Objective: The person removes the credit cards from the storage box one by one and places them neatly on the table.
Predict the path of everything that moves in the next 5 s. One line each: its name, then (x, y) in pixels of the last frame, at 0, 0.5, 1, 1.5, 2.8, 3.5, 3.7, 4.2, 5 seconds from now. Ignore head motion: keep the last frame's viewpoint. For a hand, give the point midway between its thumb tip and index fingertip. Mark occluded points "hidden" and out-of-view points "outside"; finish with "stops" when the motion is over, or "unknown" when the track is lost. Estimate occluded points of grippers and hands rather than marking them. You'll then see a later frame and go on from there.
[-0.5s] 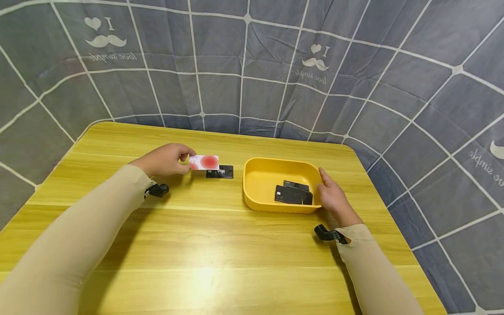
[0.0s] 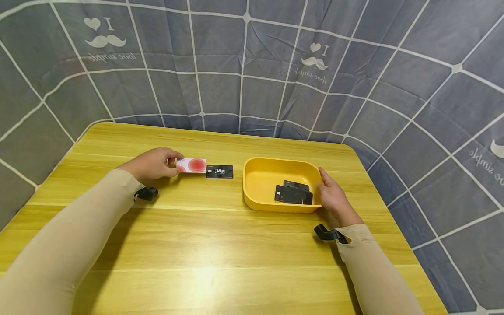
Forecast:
red and white card: (191, 165) (191, 168) (194, 168) (194, 168) (194, 168) (193, 176) stops
left hand: (178, 166) (179, 168) (180, 167) (181, 167) (183, 168) (188, 160) (197, 158) (225, 158) (260, 158)

